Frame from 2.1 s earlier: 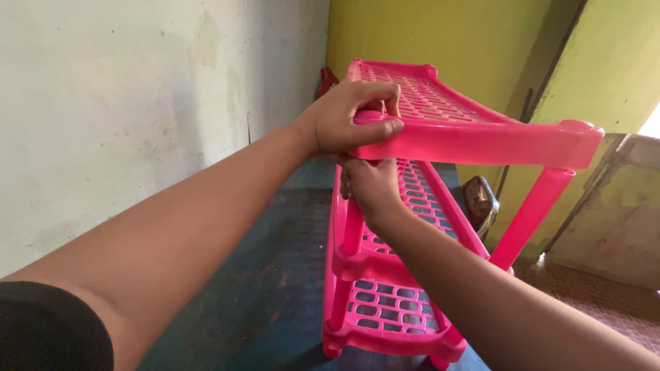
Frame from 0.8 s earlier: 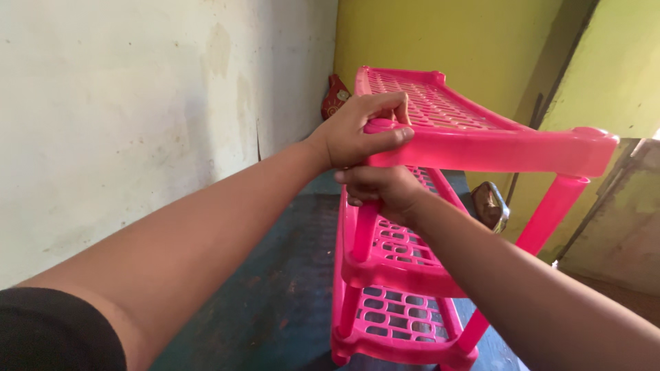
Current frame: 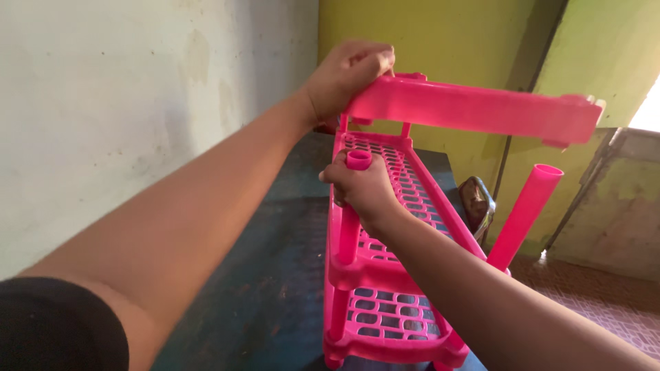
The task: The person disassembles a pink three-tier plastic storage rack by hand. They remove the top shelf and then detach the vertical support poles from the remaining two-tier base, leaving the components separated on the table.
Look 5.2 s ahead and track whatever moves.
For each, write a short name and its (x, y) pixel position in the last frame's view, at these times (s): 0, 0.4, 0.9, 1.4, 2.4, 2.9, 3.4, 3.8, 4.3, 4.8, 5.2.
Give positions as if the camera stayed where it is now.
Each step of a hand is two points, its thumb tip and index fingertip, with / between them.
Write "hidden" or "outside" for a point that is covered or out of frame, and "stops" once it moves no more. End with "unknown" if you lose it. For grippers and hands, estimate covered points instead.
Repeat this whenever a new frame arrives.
pink plastic lattice shelf: (433, 103) (420, 115) (416, 112) (419, 110) (406, 104) (325, 93) (295, 96) (301, 96) (330, 102) (350, 98) (356, 100)
pink two-tier rack base with poles: (394, 258) (394, 258) (394, 258) (394, 258) (385, 250) (315, 239) (296, 241) (298, 238) (327, 241) (348, 238) (354, 239)
left hand: (379, 60)/(371, 81) (383, 97)/(367, 112) (372, 99)/(372, 103) (370, 182)/(330, 138) (330, 201)/(310, 174) (217, 166)/(201, 145) (286, 202)/(265, 174) (313, 191)/(300, 188) (305, 190)/(289, 183) (298, 186)/(284, 187) (302, 188)/(256, 177)
right hand: (323, 175)/(338, 176) (323, 174)/(337, 172) (348, 174)/(346, 172) (440, 211)/(444, 197) (487, 217)/(503, 203) (346, 208)/(369, 191) (285, 211)/(308, 197) (300, 220)/(315, 192) (340, 226)/(352, 181) (383, 228)/(387, 175) (415, 214)/(417, 157)

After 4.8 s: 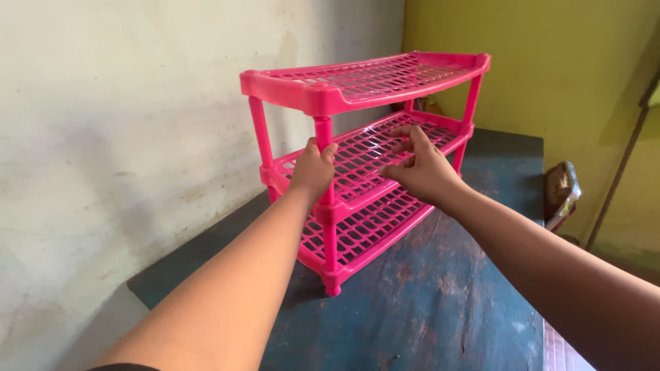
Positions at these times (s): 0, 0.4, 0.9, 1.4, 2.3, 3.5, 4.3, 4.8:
pink plastic lattice shelf: (371, 79) (378, 81) (440, 76) (447, 72) (410, 77) (412, 65) (420, 69) (405, 74)
pink two-tier rack base with poles: (369, 188) (373, 189) (414, 184) (420, 173) (400, 173) stops
left hand: (332, 144)/(326, 147) (336, 146)/(307, 138) (362, 141)/(310, 97) (374, 144)/(345, 102) (393, 134)/(367, 117) (394, 117)/(368, 101) (380, 85)/(361, 96) (372, 99)/(368, 104)
right hand: (382, 173)/(394, 137) (411, 166)/(422, 124) (447, 136)/(452, 98) (427, 103)/(428, 99) (426, 82)/(414, 91) (426, 70)/(420, 71) (431, 70)/(420, 78) (428, 72)/(422, 72)

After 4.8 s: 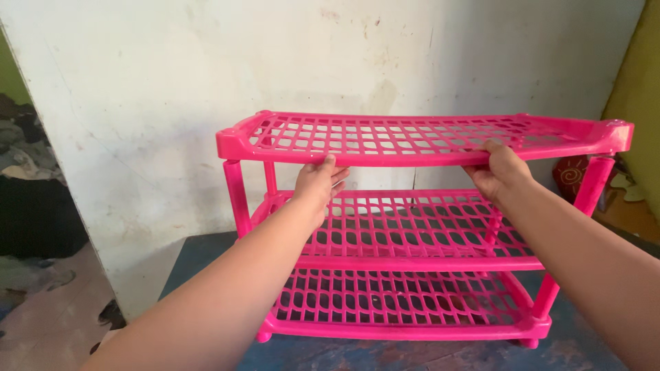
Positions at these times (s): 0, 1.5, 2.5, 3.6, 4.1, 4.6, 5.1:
pink plastic lattice shelf: (412, 138) (421, 132) (434, 134) (436, 130) (435, 123) (424, 127) (442, 123)
left hand: (330, 156)/(338, 161) (470, 133)/(471, 139) (445, 137)/(442, 135) (444, 134)/(443, 133) (437, 126)/(439, 126) (413, 131)/(415, 132) (458, 123)/(452, 123)
right hand: (488, 144)/(483, 142) (590, 173)/(573, 173) (484, 147)/(490, 152) (487, 146)/(492, 152) (489, 144)/(496, 152) (491, 145)/(499, 151) (488, 142)/(488, 153)

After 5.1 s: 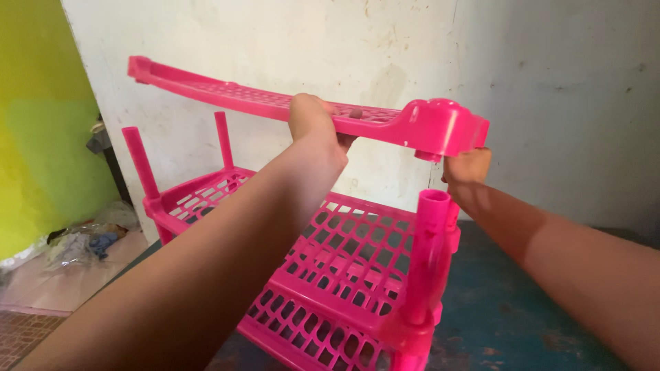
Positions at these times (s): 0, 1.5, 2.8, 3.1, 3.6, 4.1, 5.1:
pink plastic lattice shelf: (304, 108) (309, 133) (302, 141) (327, 176) (333, 170) (327, 157) (343, 146)
left hand: (325, 110)/(326, 110) (307, 137)/(324, 139) (437, 192)/(429, 169) (424, 181)/(426, 157) (428, 175)/(449, 160) (428, 178)/(454, 156) (442, 120)/(458, 93)
right hand: (452, 144)/(450, 158) (465, 136)/(447, 144) (437, 176)/(429, 170) (424, 173)/(413, 159) (414, 161)/(424, 173) (414, 170)/(419, 166) (415, 163)/(440, 148)

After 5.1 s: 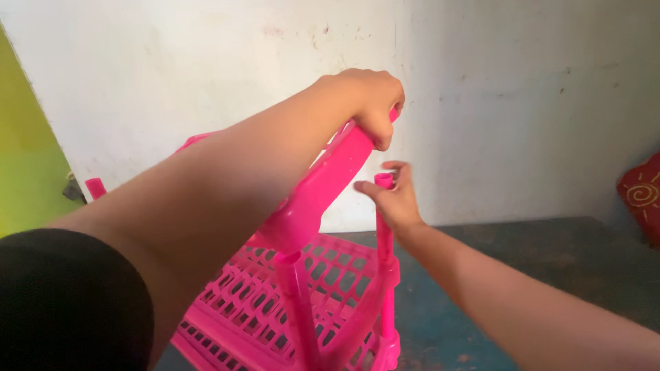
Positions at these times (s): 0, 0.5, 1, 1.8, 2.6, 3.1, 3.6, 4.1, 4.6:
pink plastic lattice shelf: (284, 180) (263, 180) (252, 179) (244, 121) (384, 158) (491, 173) (554, 194) outside outside
left hand: (370, 147)/(386, 117) (371, 154)/(396, 127) (409, 143)/(415, 126) (345, 141)/(346, 141) (326, 148)/(236, 146) (429, 170)/(425, 173) (580, 232)/(552, 220) (604, 287)/(607, 289) (602, 364)/(591, 349)
right hand: (360, 185)/(383, 167) (367, 158)/(349, 142) (365, 148)/(348, 149) (382, 116)/(376, 119) outside/(649, 192) outside outside outside outside

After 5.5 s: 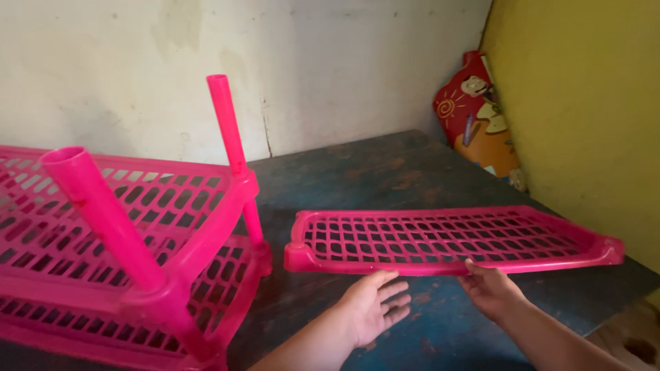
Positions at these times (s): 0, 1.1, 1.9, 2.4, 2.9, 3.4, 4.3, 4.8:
pink plastic lattice shelf: (443, 240) (423, 255) stops
left hand: (391, 274)/(397, 275) (353, 244)/(359, 229) (201, 185)/(215, 137) (81, 197)/(58, 145) (160, 291)/(185, 218) (196, 264)/(218, 234) (207, 295)/(226, 227) (210, 293)/(225, 225)
right hand: (469, 259)/(469, 252) (409, 222)/(414, 200) (288, 207)/(291, 163) (209, 216)/(204, 146) (112, 209)/(121, 202) (148, 175)/(162, 201) (171, 196)/(178, 222) (160, 209)/(174, 223)

